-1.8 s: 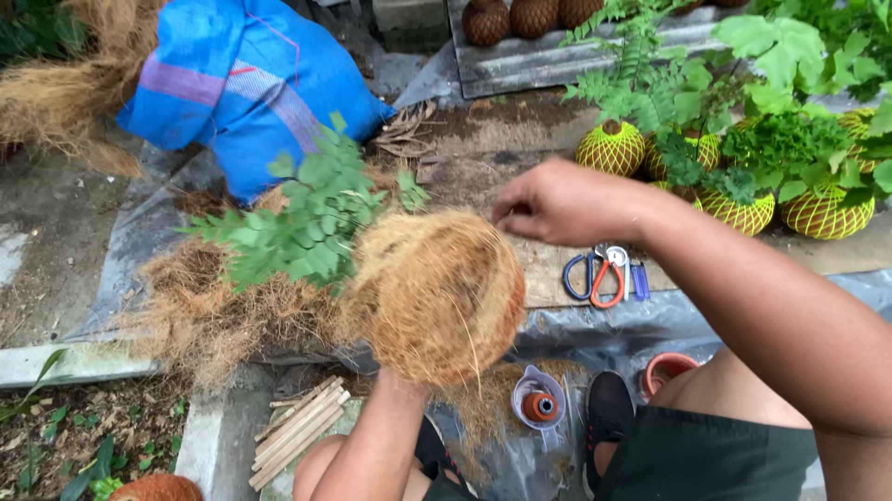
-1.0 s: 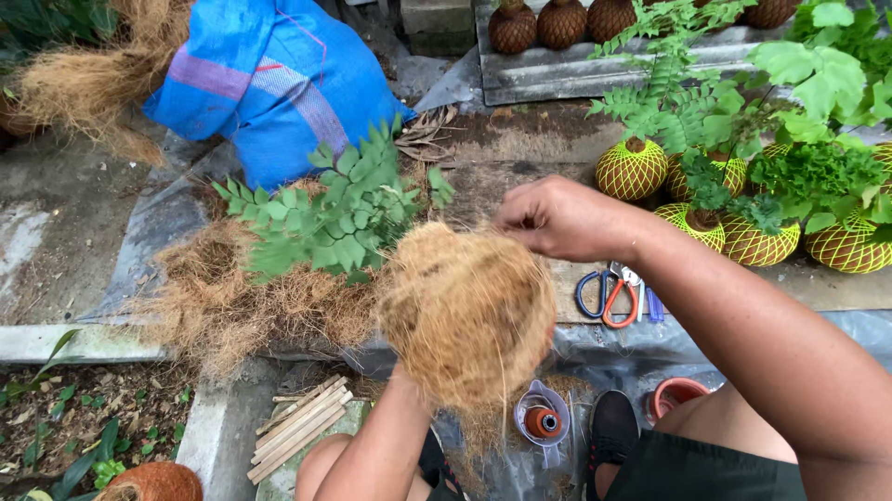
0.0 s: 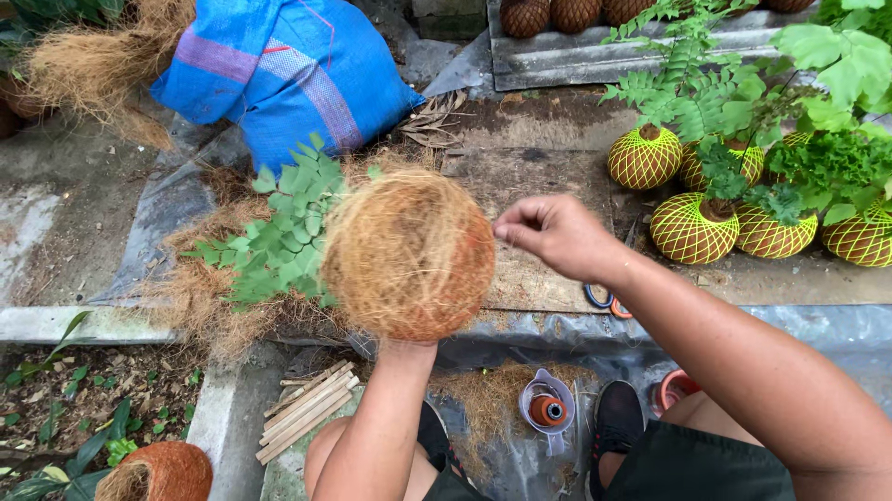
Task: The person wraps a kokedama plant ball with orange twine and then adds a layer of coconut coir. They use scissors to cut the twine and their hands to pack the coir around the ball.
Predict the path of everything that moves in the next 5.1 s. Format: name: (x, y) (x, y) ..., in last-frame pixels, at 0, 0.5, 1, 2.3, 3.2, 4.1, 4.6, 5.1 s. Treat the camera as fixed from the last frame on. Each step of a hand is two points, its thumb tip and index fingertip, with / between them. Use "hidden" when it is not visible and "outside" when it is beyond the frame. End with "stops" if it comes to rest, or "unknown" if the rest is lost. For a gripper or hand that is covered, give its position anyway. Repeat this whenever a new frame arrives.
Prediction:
coir-wrapped kokedama ball with fern: hidden hidden hidden (514, 316) (435, 242) (452, 256) (499, 293) (470, 269)
right hand: (500, 234)/(497, 234) (519, 217)/(513, 213) (505, 247)/(487, 229) (519, 224)/(512, 221) (492, 363)/(494, 355) (496, 370)/(494, 364) (503, 212)/(500, 211) (549, 406)/(520, 383)

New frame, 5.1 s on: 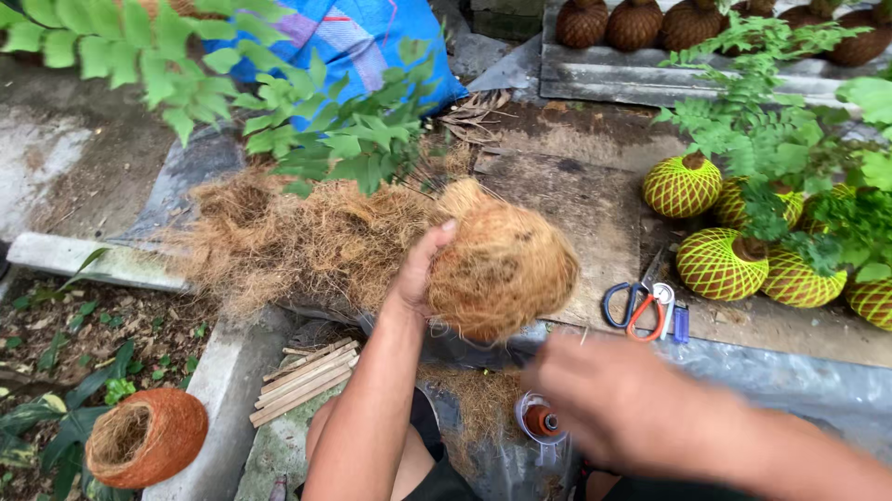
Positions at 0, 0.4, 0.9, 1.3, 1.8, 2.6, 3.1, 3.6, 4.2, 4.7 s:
coir-wrapped kokedama ball with fern: (499, 267) (524, 291) (502, 280) (509, 270) (516, 285) (518, 290) (498, 260) (518, 273) (520, 280) (502, 260)
left hand: (450, 231)/(474, 230) (466, 245)/(504, 237) (470, 245)/(484, 234) (460, 231)/(492, 228) (485, 252)/(487, 231) (491, 251)/(499, 240) (475, 231)/(473, 226) (480, 236)/(491, 230) (502, 251)/(495, 233) (476, 230)/(466, 225)
right hand: (567, 415)/(543, 387) (531, 247)/(517, 259) (568, 282)/(554, 272) (497, 320)/(495, 324) (548, 209)/(546, 202) (557, 228)/(549, 220) (496, 376)/(495, 369) (525, 267)/(518, 258) (544, 202)/(542, 196) (522, 379)/(521, 370)

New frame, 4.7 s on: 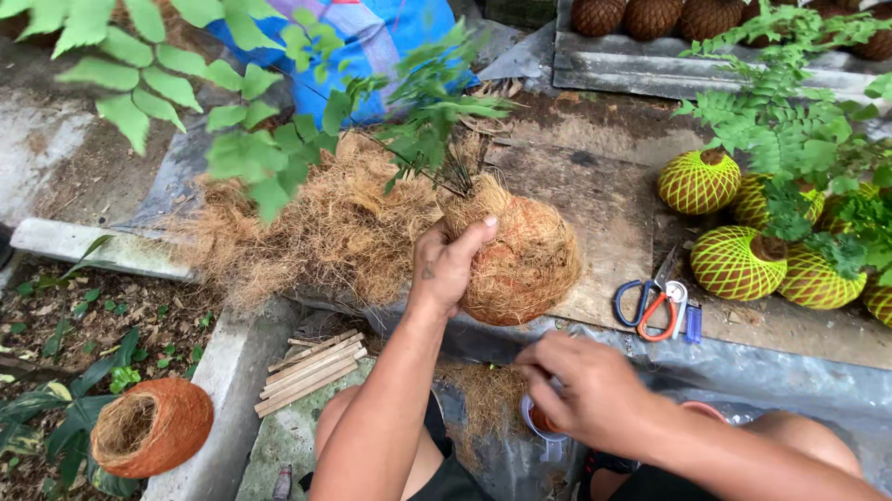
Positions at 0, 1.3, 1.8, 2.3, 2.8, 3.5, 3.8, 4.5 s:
coir-wrapped kokedama ball with fern: (516, 256) (547, 292) (532, 305) (489, 253) (412, 207) (464, 220) (472, 228) (520, 282)
left hand: (490, 225)/(479, 219) (507, 256)/(513, 239) (454, 251)/(515, 229) (423, 209)/(465, 193) (336, 187)/(378, 157) (387, 189)/(433, 170) (410, 195)/(442, 184) (453, 241)/(492, 217)
right hand: (533, 379)/(533, 369) (566, 233)/(563, 231) (555, 240)/(524, 249) (713, 213)/(709, 226) (563, 385)/(551, 346) (507, 292)/(503, 294) (533, 378)/(528, 353) (520, 244)/(511, 245)

